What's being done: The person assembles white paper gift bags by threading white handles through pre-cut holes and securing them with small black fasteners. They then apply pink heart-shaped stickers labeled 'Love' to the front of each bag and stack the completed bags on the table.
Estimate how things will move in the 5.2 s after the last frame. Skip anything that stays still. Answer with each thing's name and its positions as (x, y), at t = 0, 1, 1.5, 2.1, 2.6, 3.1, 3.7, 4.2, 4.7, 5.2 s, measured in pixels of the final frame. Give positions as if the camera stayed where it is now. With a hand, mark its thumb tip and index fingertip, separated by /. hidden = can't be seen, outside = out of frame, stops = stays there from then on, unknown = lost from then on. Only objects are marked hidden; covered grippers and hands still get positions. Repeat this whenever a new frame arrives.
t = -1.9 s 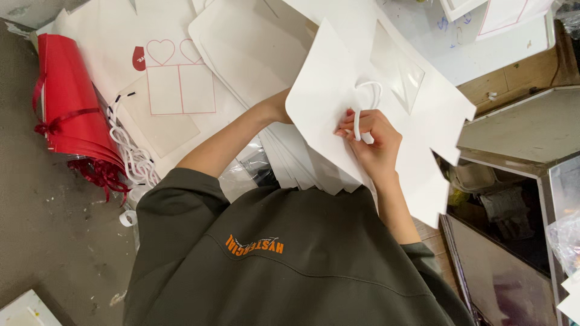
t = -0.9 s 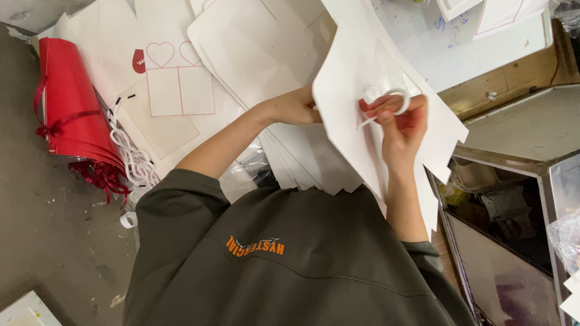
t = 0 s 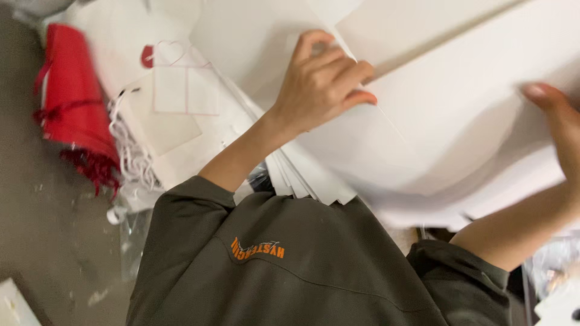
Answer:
white window gift bag: (435, 118) (325, 93) (320, 96) (339, 99) (365, 112) (365, 114) (369, 117) (375, 117) (374, 122) (386, 120)
white cord handle: hidden (131, 105) (303, 120) (323, 153) (326, 157) (326, 161) (329, 164) (333, 167) (353, 115) (380, 97)
left hand: (371, 102)/(368, 74) (140, 99)/(130, 95) (291, 120)/(286, 115) (279, 79)/(260, 72) (292, 98)/(301, 101) (298, 109)/(308, 109) (321, 113)/(331, 110) (325, 111)/(335, 106) (323, 114)/(332, 108) (316, 122)/(325, 116)
right hand: (502, 103)/(547, 65) (288, 125)/(293, 90) (314, 123)/(306, 114) (322, 117)/(320, 114) (312, 120)/(316, 119) (315, 121)/(321, 121) (317, 127)/(328, 130) (322, 128)/(324, 131) (371, 107)/(368, 120) (389, 150)/(389, 154)

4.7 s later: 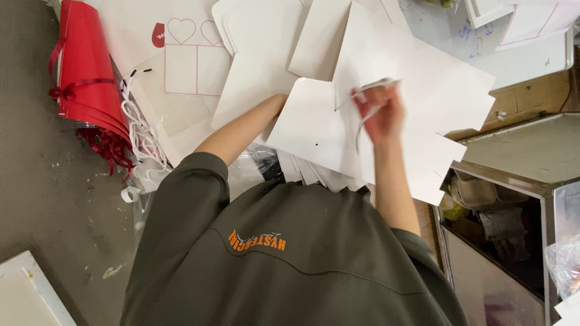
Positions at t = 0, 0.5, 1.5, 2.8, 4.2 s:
white window gift bag: (394, 104) (408, 102) (404, 89) (425, 88) (298, 68)
white cord handle: (372, 95) (405, 72) (389, 102) (426, 111) hidden
left hand: (339, 94)/(350, 89) (331, 103)/(342, 97) (338, 125)/(350, 116) (336, 123)/(349, 112) (277, 124)/(266, 99)
right hand: (393, 86)/(388, 101) (411, 132)/(412, 137) (349, 138)/(352, 133) (390, 129)/(398, 134) (388, 13)/outside

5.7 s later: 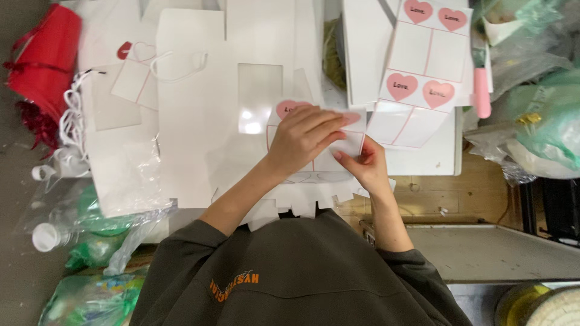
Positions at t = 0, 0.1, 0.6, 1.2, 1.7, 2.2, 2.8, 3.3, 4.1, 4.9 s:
heart sticker sheet: (317, 140) (321, 154) (327, 157) (325, 153) (325, 159) (320, 165) (343, 138) (417, 57) (425, 101) (425, 101)
pink heart Love sticker: (349, 118) (347, 129) (338, 128) (343, 125) (346, 131) (347, 136) (290, 97) (231, 113) (237, 145) (251, 144)
pink heart Love sticker: (290, 110) hidden hidden hidden (320, 128) (317, 133) (314, 138) hidden hidden hidden
left hand: (343, 136)/(344, 121) (339, 142)/(340, 128) (333, 145)/(333, 139) (329, 141)/(332, 133) (331, 147)/(331, 142) (337, 154)/(335, 139) (272, 95)/(277, 101) (227, 119)/(222, 123) (231, 173)/(223, 155) (255, 164)/(243, 132)
right hand: (337, 155)/(339, 138) (336, 154)/(336, 141) (341, 157)/(343, 146) (345, 149)/(345, 146) (339, 148)/(342, 145) (342, 152)/(339, 146) (379, 130)/(377, 126) (414, 55)/(421, 41) (250, 143)/(259, 143) (265, 143)/(275, 140)

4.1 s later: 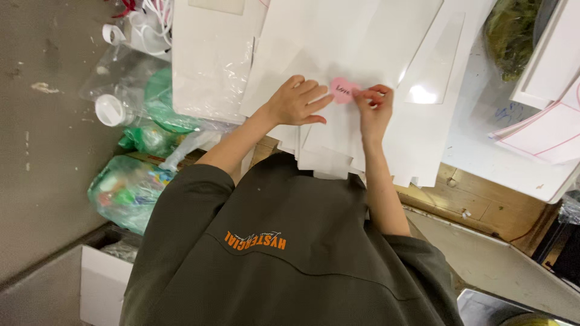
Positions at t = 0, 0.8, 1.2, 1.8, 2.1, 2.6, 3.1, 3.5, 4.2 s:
white window gift bag: (331, 54) (331, 54) (331, 54) (331, 54) (342, 59) (252, 13) (200, 8) outside (316, 45)
stack of flat white bags: (430, 81) (430, 81) (430, 81) (430, 81) (430, 114) (399, 77) (420, 92) (548, 229) (465, 115)
pink heart Love sticker: (343, 90) (351, 91) (347, 88) (346, 91) (344, 93) (281, 78) (247, 74) (295, 69) hidden
left hand: (327, 120)/(328, 97) (345, 115)/(349, 74) (350, 145)/(370, 99) (344, 148)/(361, 112) (303, 88)/(297, 48) (180, 46)/(173, 29) (125, 45)/(121, 43) (185, 13)/outside (294, 41)/(293, 28)
right hand: (355, 91)/(363, 94) (366, 96)/(378, 97) (383, 109)/(394, 101) (378, 110)/(388, 98) (427, 103)/(453, 102) (407, 95)/(449, 99) (457, 99)/(453, 100) (567, 246)/(574, 249) (563, 183)/(579, 192)

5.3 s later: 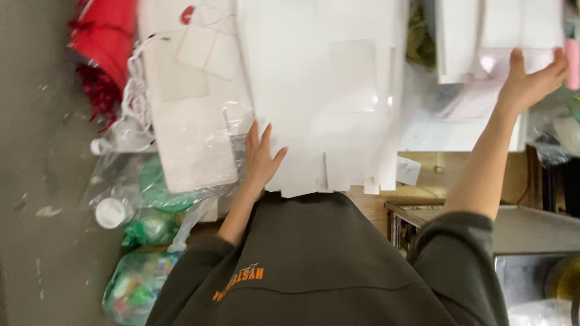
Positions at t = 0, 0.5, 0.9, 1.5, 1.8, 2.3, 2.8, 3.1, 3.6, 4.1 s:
heart sticker sheet: (524, 45) (518, 71) (433, 126) (447, 158) (457, 154) (521, 73) (512, 63) (507, 57) (506, 56) (503, 52)
heart sticker sheet: hidden (449, 93) (431, 64) (506, 108) (502, 115) hidden hidden hidden hidden hidden
pink heart Love sticker: hidden hidden (445, 94) (476, 136) (476, 155) (388, 100) (374, 132) (362, 121) (358, 119) (352, 121)
left hand: (285, 150)/(268, 125) (341, 154)/(333, 133) (428, 124)/(421, 109) (442, 154)/(447, 133) (448, 162)/(447, 155) (340, 96)/(336, 104) (356, 135)/(353, 142) (345, 127)/(345, 136) (350, 130)/(346, 125) (368, 147)/(356, 114)
right hand: (509, 50)/(555, 41) (531, 70)/(546, 70) (444, 171)/(452, 142) (459, 162)/(441, 127) (460, 157)/(441, 133) (543, 42)/(559, 16) unknown

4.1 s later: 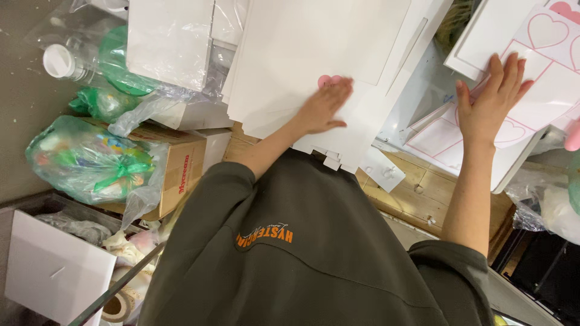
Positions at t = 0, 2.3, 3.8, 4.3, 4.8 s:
heart sticker sheet: (526, 81) (519, 90) (548, 78) (529, 79) (529, 79)
heart sticker sheet: hidden (437, 195) (416, 191) (428, 157) (378, 198)
pink heart Love sticker: (332, 83) (339, 98) stops
left hand: (345, 125)/(349, 84) (463, 117)/(491, 86) (521, 116)/(564, 90) (418, 172)/(435, 153) (409, 184)/(419, 177)
right hand: (460, 89)/(494, 61) (491, 215)/(503, 201) (465, 204)/(472, 196) (413, 174)/(424, 166) (403, 185)/(411, 177)

